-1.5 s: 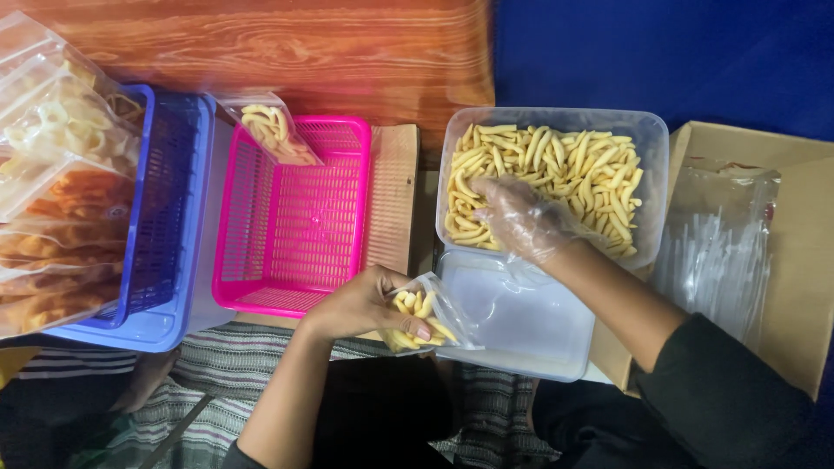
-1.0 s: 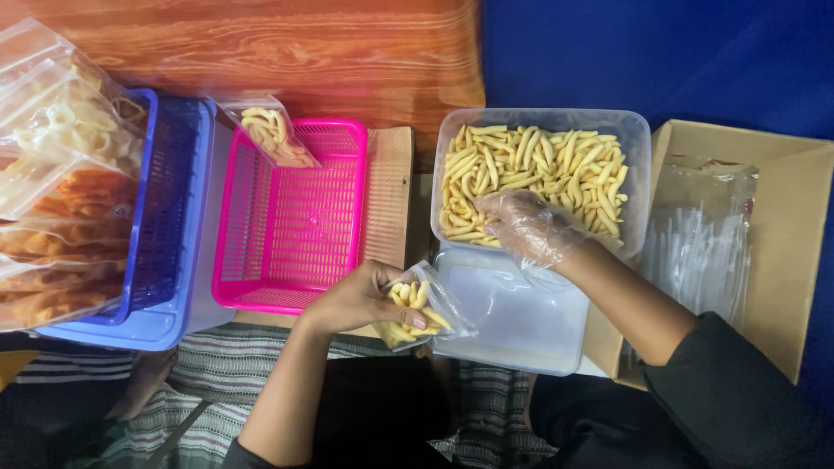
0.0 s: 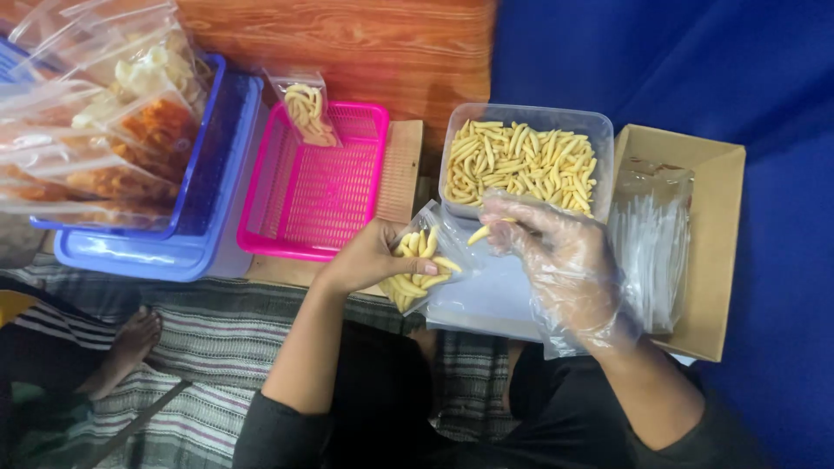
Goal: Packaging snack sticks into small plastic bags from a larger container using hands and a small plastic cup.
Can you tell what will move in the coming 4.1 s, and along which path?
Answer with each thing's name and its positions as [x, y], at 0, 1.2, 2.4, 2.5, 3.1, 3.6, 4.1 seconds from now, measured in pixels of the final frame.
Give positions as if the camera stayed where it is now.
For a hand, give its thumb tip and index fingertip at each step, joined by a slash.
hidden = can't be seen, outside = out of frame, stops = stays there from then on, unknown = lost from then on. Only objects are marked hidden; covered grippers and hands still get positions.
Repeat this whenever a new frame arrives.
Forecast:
small zip bag of yellow snack sticks: [420, 261] [417, 303] [414, 314] [409, 318] [412, 312] stops
single yellow snack stick: [482, 233] [461, 289] [444, 282] [441, 283] [463, 283] [448, 304] [437, 301]
left hand: [442, 277]/[429, 266] [445, 321]/[429, 308] [429, 280]/[429, 302] [429, 277]/[429, 301] [428, 276]/[425, 302] [427, 280]/[425, 307] [431, 282]/[427, 306]
right hand: [490, 228]/[488, 203] [463, 282]/[461, 270] [450, 289]/[461, 242] [443, 297]/[453, 240] [452, 288]/[475, 227] [457, 308]/[464, 272] [455, 309]/[460, 261]

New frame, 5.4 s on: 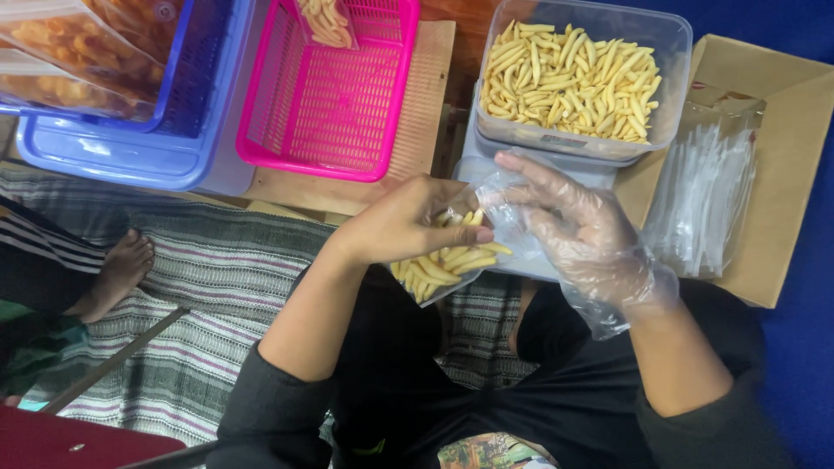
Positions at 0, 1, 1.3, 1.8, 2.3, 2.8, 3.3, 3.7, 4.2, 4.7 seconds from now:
small zip bag of yellow snack sticks: [451, 248] [448, 244] [449, 238] [446, 233] [452, 236] [455, 233] [471, 222] [486, 226] [490, 243] [495, 247]
left hand: [489, 241]/[479, 233] [483, 247]/[499, 194] [483, 240]/[495, 206] [484, 221]/[494, 207] [488, 209]/[497, 208] [491, 200]/[491, 211] [498, 182]/[506, 181] [507, 180]/[501, 183] [509, 192]/[503, 199] [502, 190]/[502, 202]
right hand: [515, 216]/[501, 150] [495, 240]/[494, 167] [494, 234]/[517, 151] [499, 220]/[503, 149] [498, 218]/[497, 142] [506, 211]/[515, 142] [506, 198]/[606, 102] [524, 193]/[567, 116] [530, 201]/[561, 121] [510, 208]/[549, 121]

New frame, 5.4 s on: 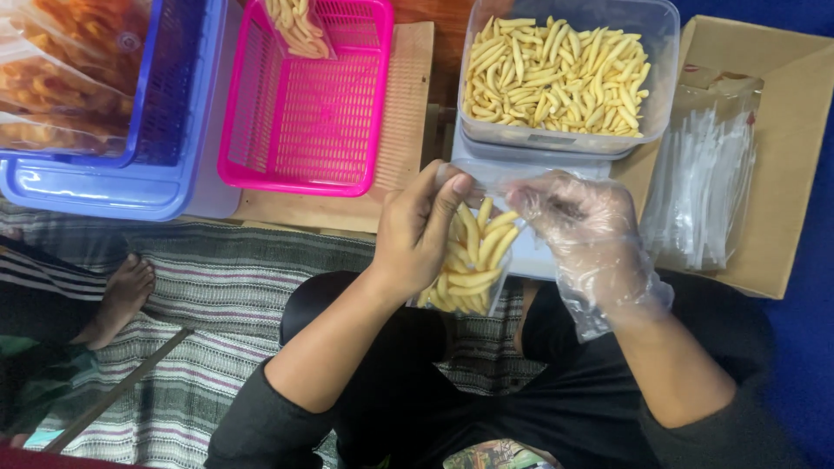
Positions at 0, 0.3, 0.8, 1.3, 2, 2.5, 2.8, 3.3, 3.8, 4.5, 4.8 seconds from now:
small zip bag of yellow snack sticks: [473, 248] [473, 247] [494, 235] [510, 193] [524, 170] [513, 164] [491, 149] [419, 101] [320, 10] [355, 10] [347, 7]
left hand: [461, 176]/[473, 193] [465, 177]/[476, 192] [514, 213]/[501, 198] [510, 215]/[470, 141] [524, 239]/[506, 167] [506, 222]/[485, 184] [481, 190]/[465, 162] [425, 141]/[405, 124] [328, 46]/[320, 33] [348, 45]/[324, 16] [348, 44]/[318, 25]
right hand: [504, 193]/[506, 181] [508, 187]/[504, 190] [534, 149]/[519, 194] [537, 152]/[517, 179] [514, 176]/[529, 156] [494, 194]/[495, 175] [473, 205]/[474, 176] [477, 210]/[486, 180] [484, 242]/[474, 196] [496, 261]/[483, 207] [494, 271]/[481, 211]

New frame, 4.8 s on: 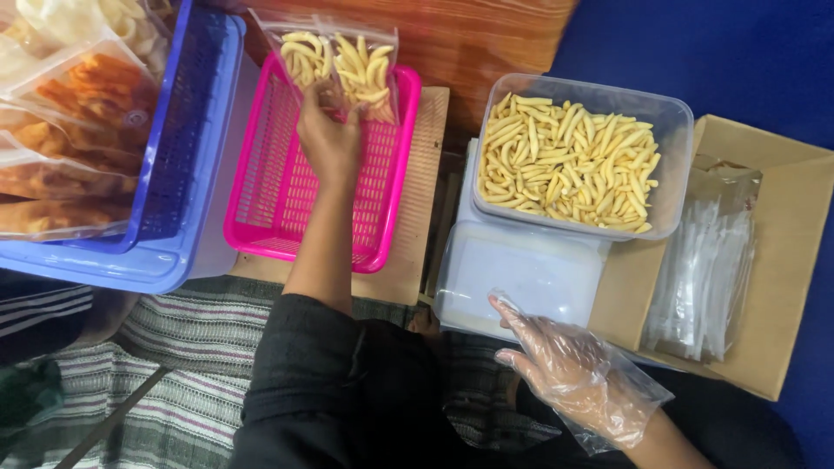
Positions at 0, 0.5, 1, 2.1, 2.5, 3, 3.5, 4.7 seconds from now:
left hand: [362, 107]/[334, 88] [370, 118]/[352, 110] [503, 209]/[488, 214] [655, 354]/[648, 341] [647, 361]/[641, 350] [635, 360]/[622, 346] [618, 356]/[613, 340] [614, 346]/[601, 307]
right hand: [503, 360]/[493, 299] [505, 353]/[499, 294] [555, 336]/[555, 276] [724, 335]/[715, 315] [703, 307]/[709, 319] [720, 324]/[714, 325] [748, 322]/[729, 334] [705, 309]/[689, 296]

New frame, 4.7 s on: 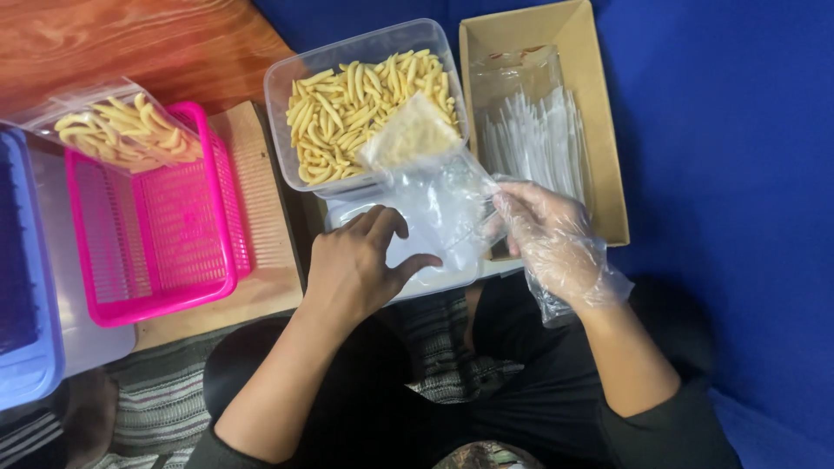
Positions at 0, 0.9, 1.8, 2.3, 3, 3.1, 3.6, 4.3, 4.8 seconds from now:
small clear plastic zip bag: [430, 169] [390, 249] [361, 234] [340, 206] [366, 224] [365, 220] [362, 221] [355, 218] [359, 230]
left hand: [431, 263]/[399, 235] [427, 294]/[370, 199] [404, 281]/[359, 190] [379, 228]/[327, 162] [403, 264]/[372, 181] [390, 278]/[358, 173] [366, 275]/[330, 178] [358, 278]/[309, 157] [382, 293]/[335, 173]
right hand: [497, 195]/[488, 189] [427, 238]/[411, 230] [374, 253]/[362, 190] [357, 190]/[376, 191] [383, 216]/[384, 233] [386, 213]/[386, 233] [377, 218]/[383, 236] [377, 217]/[378, 238] [360, 248]/[361, 239]

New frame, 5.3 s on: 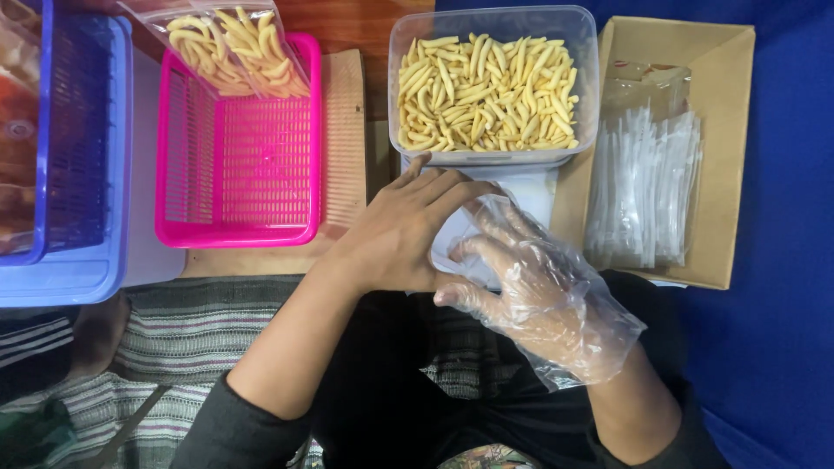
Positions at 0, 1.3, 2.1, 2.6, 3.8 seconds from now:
small clear plastic zip bag: [467, 237] [399, 146] [402, 143] [404, 144] [414, 168]
small handful of yellow snack sticks: hidden hidden [441, 117] [452, 131] [444, 180]
left hand: [483, 289]/[491, 191] [437, 177]/[388, 105] [438, 177]/[392, 108] [440, 183]/[395, 115] [470, 199]/[429, 125]
right hand: [441, 296]/[460, 256] [419, 104]/[401, 72] [480, 120]/[431, 103] [460, 135]/[448, 119] [486, 163]/[458, 169]

